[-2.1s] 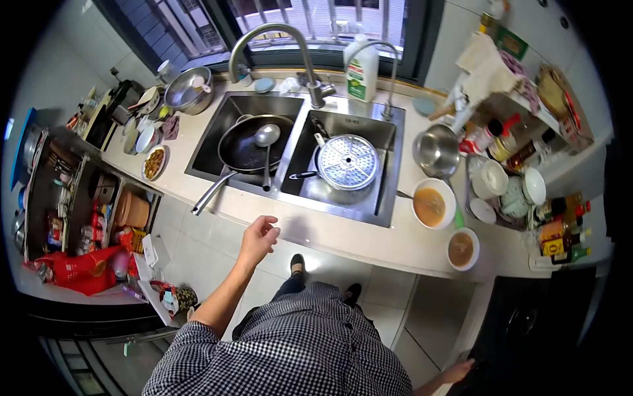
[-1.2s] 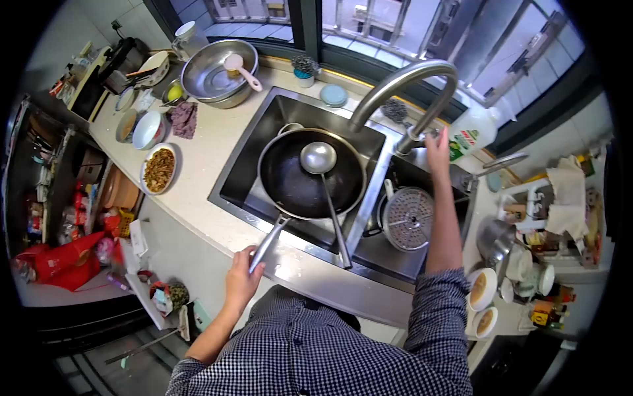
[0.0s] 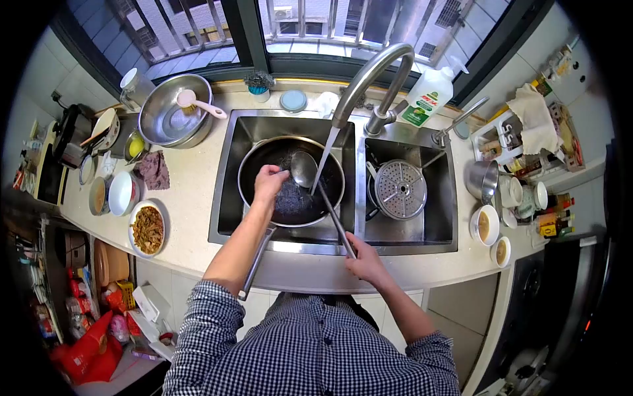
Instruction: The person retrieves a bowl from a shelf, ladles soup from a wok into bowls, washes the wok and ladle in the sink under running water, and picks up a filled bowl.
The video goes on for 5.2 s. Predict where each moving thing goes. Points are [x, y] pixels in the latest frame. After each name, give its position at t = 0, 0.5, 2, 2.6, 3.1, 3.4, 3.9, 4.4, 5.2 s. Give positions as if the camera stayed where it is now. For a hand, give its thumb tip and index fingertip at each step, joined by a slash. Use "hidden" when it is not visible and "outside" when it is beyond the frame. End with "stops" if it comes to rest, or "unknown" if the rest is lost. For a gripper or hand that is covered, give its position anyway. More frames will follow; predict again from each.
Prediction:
long steel ladle: [322, 195] [311, 201] [293, 197] [293, 197] [293, 197] [293, 195] [275, 196] [251, 198] [246, 182]
pink dish brush: [200, 104] [200, 104] [200, 104] [196, 102] [290, 176] [313, 173] [316, 173] [305, 173] [313, 175]
left hand: [288, 173]/[280, 171] [305, 212]/[302, 218] [271, 214]/[265, 209] [201, 105]/[208, 106] [310, 226]/[307, 217] [288, 250]/[282, 230] [264, 250]/[260, 233] [244, 273]/[238, 245] [220, 257]/[218, 229]
right hand: [349, 259]/[349, 236] [312, 250]/[314, 234] [388, 225]/[387, 219] [369, 244]/[368, 237] [293, 201]/[294, 189] [320, 187]/[321, 182] [327, 179]/[328, 178] [318, 184]/[316, 180] [324, 177]/[325, 177]

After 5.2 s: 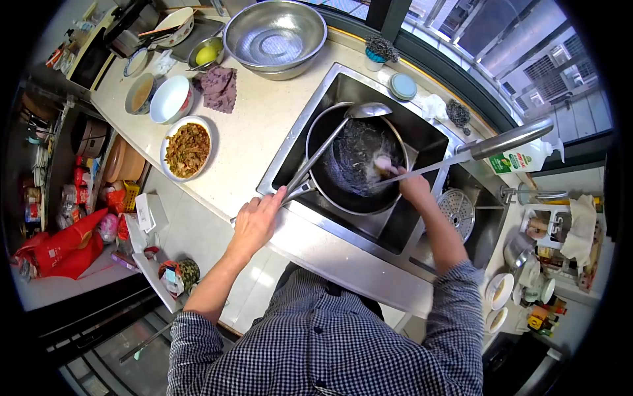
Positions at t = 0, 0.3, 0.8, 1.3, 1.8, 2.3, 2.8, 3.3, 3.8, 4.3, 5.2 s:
long steel ladle: [325, 146] [324, 145] [324, 140] [323, 142] [324, 138] [330, 143] [334, 139] [334, 144] [329, 151] [331, 143] [353, 183]
pink dish brush: [392, 169] [339, 166] [340, 162] [370, 146] [351, 160] [380, 184] [353, 145] [374, 205] [373, 167] [351, 209] [395, 216]
left hand: [269, 216]/[283, 187] [269, 216]/[282, 187] [267, 206]/[278, 181] [270, 203]/[274, 184] [267, 197]/[270, 178] [268, 200]/[275, 181] [270, 201]/[278, 182] [268, 201]/[279, 183] [266, 201]/[276, 182] [267, 198]/[276, 182] [317, 214]/[313, 208]
right hand: [401, 177]/[401, 176] [352, 180]/[351, 171] [349, 181]/[349, 169] [378, 158]/[380, 153] [357, 181]/[356, 164] [387, 206]/[388, 197] [358, 171]/[361, 155] [375, 224]/[378, 213] [370, 181]/[372, 178] [357, 237]/[360, 223] [391, 261]/[405, 244]

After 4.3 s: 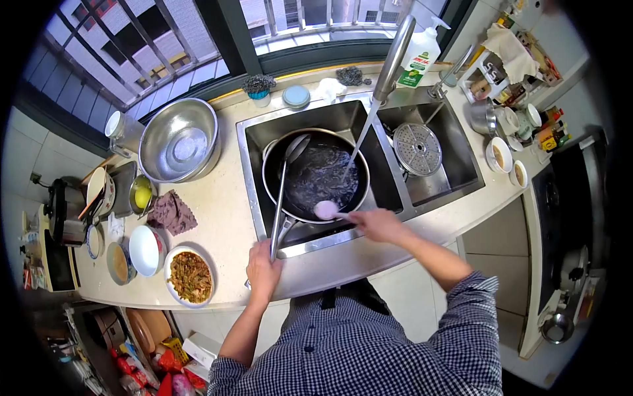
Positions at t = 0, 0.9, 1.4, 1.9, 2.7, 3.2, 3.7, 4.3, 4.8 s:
long steel ladle: [283, 183] [323, 196] [330, 198] [325, 188] [372, 200] [351, 194] [355, 179] [356, 175] [351, 177]
pink dish brush: [338, 214] [371, 189] [423, 152] [414, 163] stops
left hand: [275, 261]/[271, 244] [319, 239]/[312, 238] [282, 256]/[271, 248] [313, 241]/[320, 252] [337, 249]/[332, 239] [328, 248]/[326, 243] [313, 255]/[302, 239] [392, 203]/[379, 207] [386, 203]/[383, 201]
right hand: [360, 228]/[353, 217] [399, 220]/[397, 200] [431, 179]/[432, 161] [319, 228]/[311, 223] [413, 247]/[406, 237] [376, 244]/[362, 236] [398, 81]/[399, 78] [394, 77]/[396, 75] [407, 182]/[410, 184]

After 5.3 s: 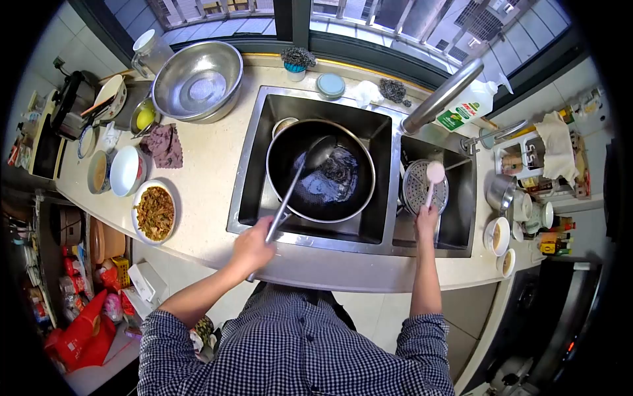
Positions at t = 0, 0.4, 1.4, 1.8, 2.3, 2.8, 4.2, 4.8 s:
black wok with steel handle: [320, 170] [318, 169] [319, 172] [320, 171] [322, 170] [322, 171] [328, 167] [325, 155]
long steel ladle: [295, 181] [274, 175] [280, 175] [280, 173] [283, 167] [278, 186] [341, 181] [380, 226]
pink dish brush: [432, 185] [310, 194] [329, 162] [327, 172] [321, 159] [364, 210] [412, 227] [412, 227]
left hand: [269, 244]/[271, 217] [252, 256]/[249, 234] [255, 253]/[252, 230] [255, 254]/[253, 230] [258, 254]/[258, 230] [257, 246]/[257, 224] [311, 227]/[317, 227] [328, 259]/[321, 247]
right hand: [422, 205]/[422, 202] [330, 212]/[327, 199] [334, 180]/[333, 167] [334, 192]/[331, 175] [328, 176]/[325, 159] [376, 243]/[379, 227] [326, 223]/[320, 223] [395, 274]/[394, 271]

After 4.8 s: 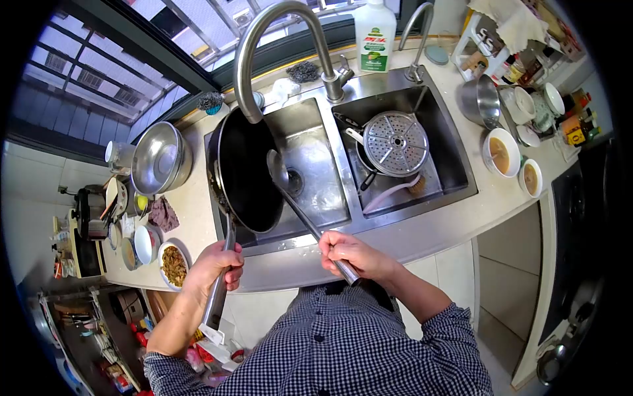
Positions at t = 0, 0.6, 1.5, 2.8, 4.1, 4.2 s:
black wok with steel handle: [247, 170] [298, 239] [436, 147] [417, 171] [404, 149] [397, 157]
long steel ladle: [302, 213] [307, 245] [436, 179] [460, 166] [406, 186] [401, 193]
thin gooseneck tap's handle: [413, 73] [413, 73] [418, 75] [451, 88] [416, 72] [418, 72]
left hand: [239, 260]/[236, 252] [275, 339]/[280, 325] [429, 281]/[423, 266] [415, 287]/[412, 273] [415, 292]/[412, 274] [408, 297]/[404, 279]
right hand: [329, 256]/[325, 253] [329, 326]/[323, 315] [419, 92]/[410, 86] [479, 254]/[481, 216] [413, 75]/[416, 77] [418, 72]/[419, 79]

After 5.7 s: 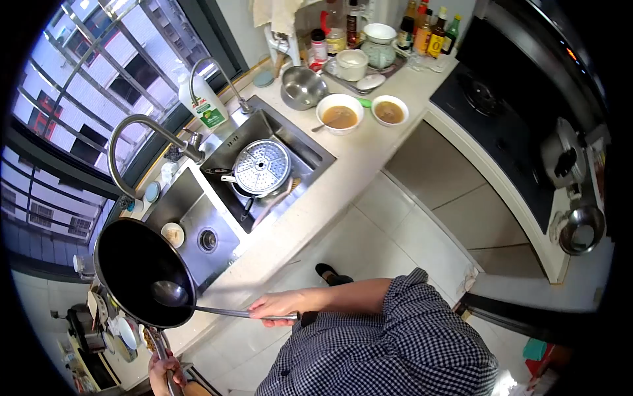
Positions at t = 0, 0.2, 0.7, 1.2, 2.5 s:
black wok with steel handle: [144, 273] [168, 307] [448, 151] [519, 75] [490, 71]
long steel ladle: [213, 310] [235, 321] [443, 184] [532, 103] [503, 90]
left hand: [162, 356]/[169, 357] [202, 395]/[200, 390] [388, 303]/[398, 275] [507, 112]/[508, 111] [382, 128]/[365, 114]
right hand: [252, 316]/[253, 321] [302, 340]/[288, 332] [482, 272]/[472, 238] [534, 153]/[531, 138] [453, 142]/[447, 142]

